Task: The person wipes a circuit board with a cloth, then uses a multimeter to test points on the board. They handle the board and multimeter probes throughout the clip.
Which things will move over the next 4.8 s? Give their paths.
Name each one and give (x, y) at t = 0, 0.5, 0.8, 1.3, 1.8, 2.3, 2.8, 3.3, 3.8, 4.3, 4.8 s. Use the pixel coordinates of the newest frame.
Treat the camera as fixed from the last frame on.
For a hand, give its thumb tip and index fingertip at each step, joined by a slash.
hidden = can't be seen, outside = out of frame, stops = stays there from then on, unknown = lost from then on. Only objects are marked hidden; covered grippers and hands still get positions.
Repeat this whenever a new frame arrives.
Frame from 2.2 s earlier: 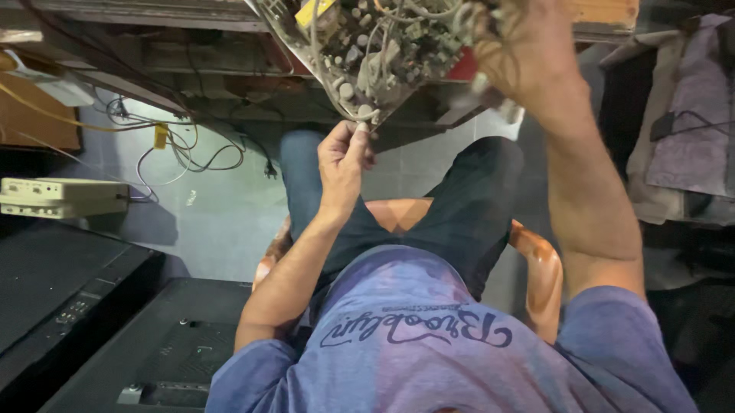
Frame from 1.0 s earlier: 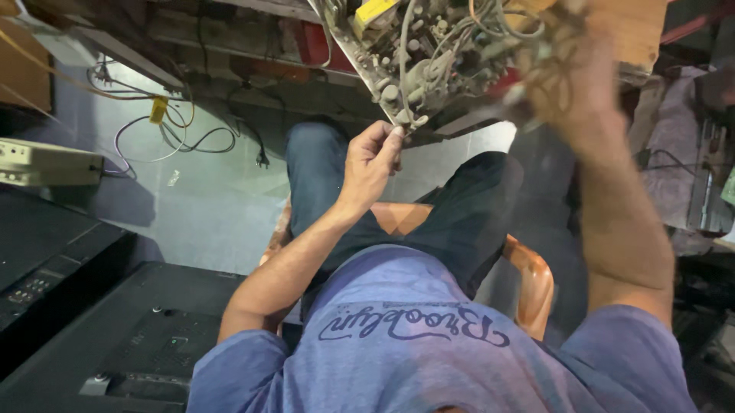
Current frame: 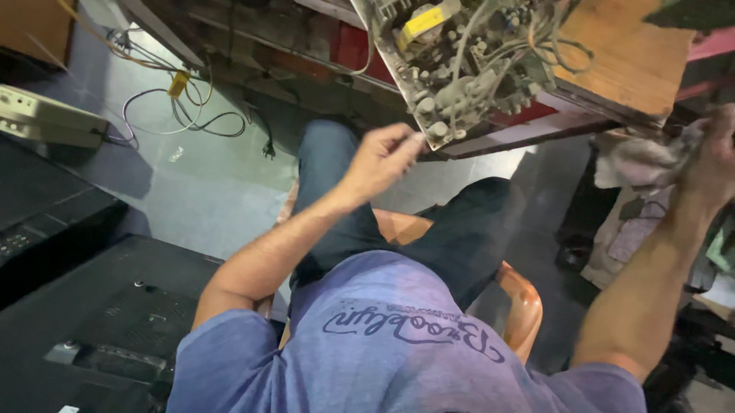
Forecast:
dusty circuit board: (465, 52) (462, 44) (459, 41) (480, 45) (505, 22) (477, 29) stops
pink and white cloth: (643, 158) (483, 167) (496, 165) (528, 161) (606, 124) (556, 173) (437, 179) (455, 198) (508, 222) (727, 219) hidden
left hand: (420, 141)/(423, 151) (356, 33)/(350, 2) (366, 29)/(366, 7) (371, 50)/(374, 50) (397, 72)/(403, 73) (387, 146)/(389, 134) (435, 170)/(449, 163) (450, 189)/(456, 185) (518, 207)/(506, 208) (684, 223)/outside unknown
right hand: (711, 110)/(696, 120) (546, 103)/(527, 110) (556, 99)/(536, 108) (595, 81)/(591, 72) (615, 7)/(616, 2) (617, 118)/(626, 110) (548, 242)/(561, 231) (540, 309)/(530, 303) (516, 302)/(502, 304) (561, 254)/(557, 258) unknown

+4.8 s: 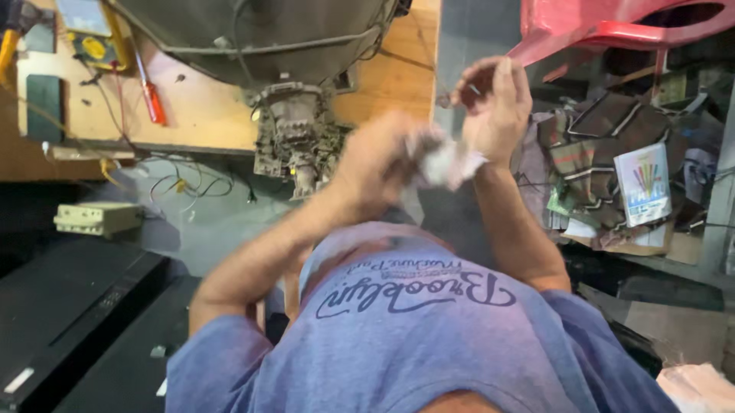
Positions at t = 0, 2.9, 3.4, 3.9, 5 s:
pink and white cloth: (442, 161) outside outside outside outside
left hand: (424, 162)/(434, 137) outside outside outside outside

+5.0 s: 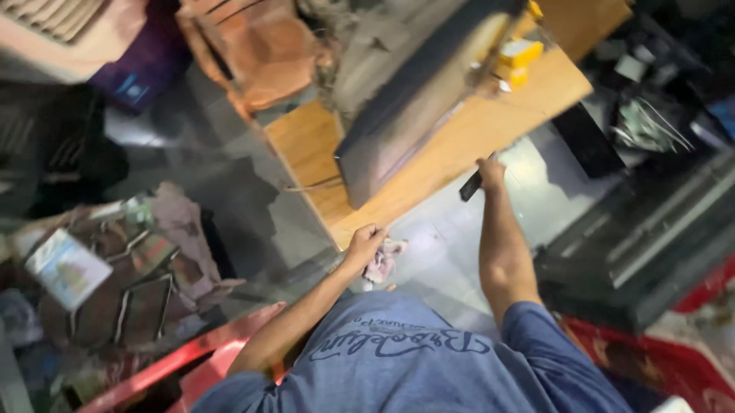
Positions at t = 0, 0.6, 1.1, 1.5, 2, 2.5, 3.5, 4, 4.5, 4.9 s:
pink and white cloth: (384, 259) (327, 278) (316, 290) (327, 282) (342, 271) (294, 237) (273, 126) (277, 140) (287, 116) (286, 135)
black remote control: (477, 180) (431, 159) (443, 151) (428, 157) (428, 157) hidden hidden hidden hidden hidden
left hand: (389, 226)/(391, 234) (316, 247)/(322, 254) (307, 258)/(312, 265) (310, 247)/(323, 252) (335, 247)/(338, 241) (270, 208)/(275, 210) (268, 101)/(270, 106) (298, 118)/(287, 128) (294, 101)/(284, 99) (308, 54)/(313, 52)
right hand: (471, 160)/(481, 155) (433, 128)/(474, 139) (441, 134)/(474, 145) (415, 179)/(428, 180) (332, 263)/(333, 244) (293, 246)/(300, 235) (287, 139)/(286, 132) (289, 129)/(287, 140) (294, 112)/(303, 119) (287, 136)/(301, 140)

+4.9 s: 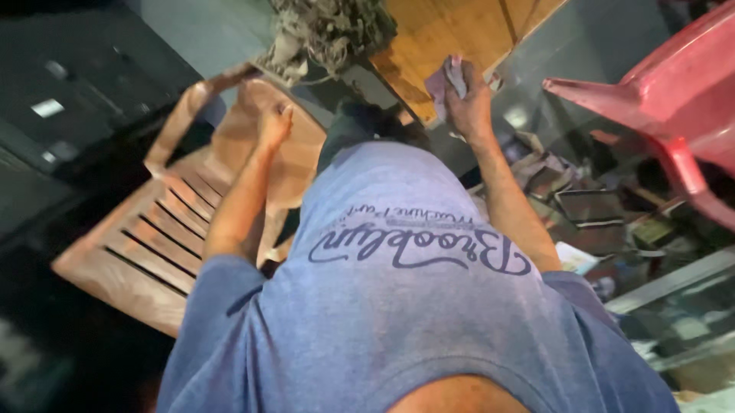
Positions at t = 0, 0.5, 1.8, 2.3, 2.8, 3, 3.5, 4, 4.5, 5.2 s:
dusty circuit board: (345, 32) (345, 32) (345, 32) (345, 32) (345, 32) (345, 32) (315, 21) stops
pink and white cloth: (448, 87) (439, 65) (412, 18) (405, 49) (398, 76) (396, 86) (372, 63) (382, 75) (367, 69) (339, 93)
left hand: (298, 95)/(290, 90) (269, 71)/(267, 71) (213, 77)/(212, 69) (204, 74)/(202, 65) (226, 8)/outside outside outside outside outside outside
right hand: (450, 85)/(454, 62) (441, 64)/(443, 50) (410, 21)/(410, 14) (417, 70)/(422, 63) unknown

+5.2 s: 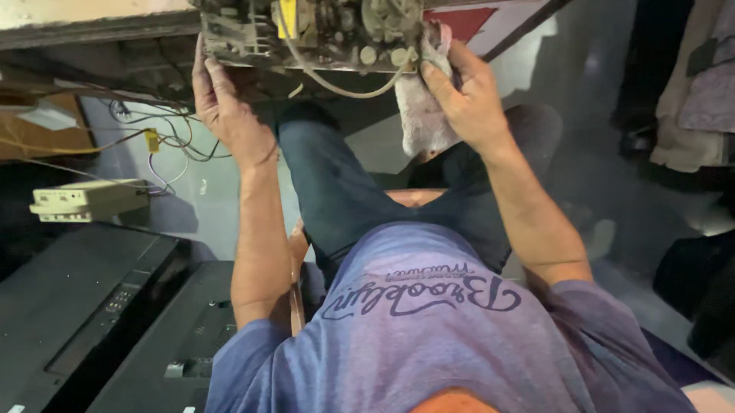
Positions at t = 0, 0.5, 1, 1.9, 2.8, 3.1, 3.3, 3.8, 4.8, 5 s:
dusty circuit board: (310, 21) (351, 19) (347, 24) outside outside outside outside (381, 24) stops
pink and white cloth: (425, 101) (463, 62) (420, 66) (455, 53) (459, 87) (455, 108) (461, 112) (504, 163) (469, 119) (478, 109)
left hand: (209, 65)/(202, 33) (272, 71)/(266, 45) (281, 71)/(273, 46) (272, 63)/(266, 38) (240, 64)/(229, 32) (244, 64)/(228, 28) (241, 82)/(231, 47) (216, 110)/(221, 80) (284, 105)/(274, 71) (283, 104)/(271, 70)
right hand: (428, 66)/(426, 43) (479, 47)/(486, 17) (419, 61)/(428, 46) (464, 31)/(476, 19) (496, 21)/(495, 9) (495, 40)/(490, 22) (511, 49)/(506, 40) (585, 85)/(563, 65) (514, 54)/(506, 38) (508, 64)/(511, 45)

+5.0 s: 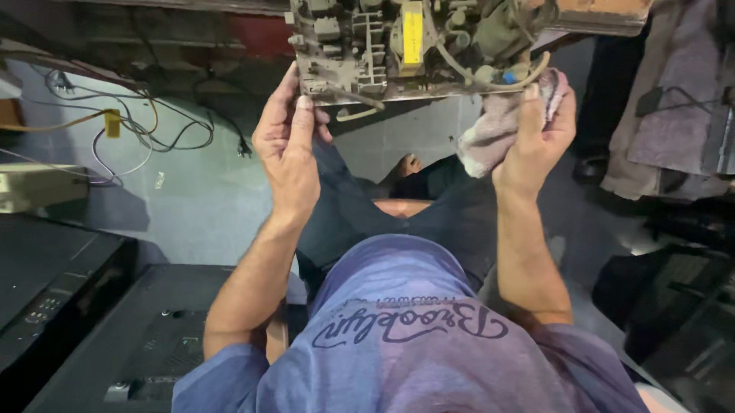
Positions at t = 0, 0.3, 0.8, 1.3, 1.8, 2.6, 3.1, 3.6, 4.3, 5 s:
dusty circuit board: (419, 32) (402, 23) (411, 19) (422, 22) (437, 22) (440, 17) (448, 16) (451, 17) (437, 16) (430, 1)
pink and white cloth: (500, 128) (473, 138) (493, 107) (479, 124) (375, 133) (355, 134) (365, 128) (359, 128) (610, 68) outside
left hand: (306, 102)/(295, 64) (289, 103)/(275, 65) (315, 114)/(298, 78) (325, 111)/(305, 75) (338, 110)/(316, 74) (343, 107)/(321, 72) (347, 109)/(325, 74) (347, 110)/(326, 75) (333, 116)/(321, 83) (386, 143)/(385, 135)
right hand: (537, 90)/(539, 72) (510, 82)/(508, 62) (521, 62)/(528, 44) (487, 104)/(495, 89) (395, 146)/(390, 119) (350, 131)/(347, 96) (367, 129)/(380, 88) (360, 128)/(367, 90) (614, 60)/(629, 28) (510, 102)/(516, 91)

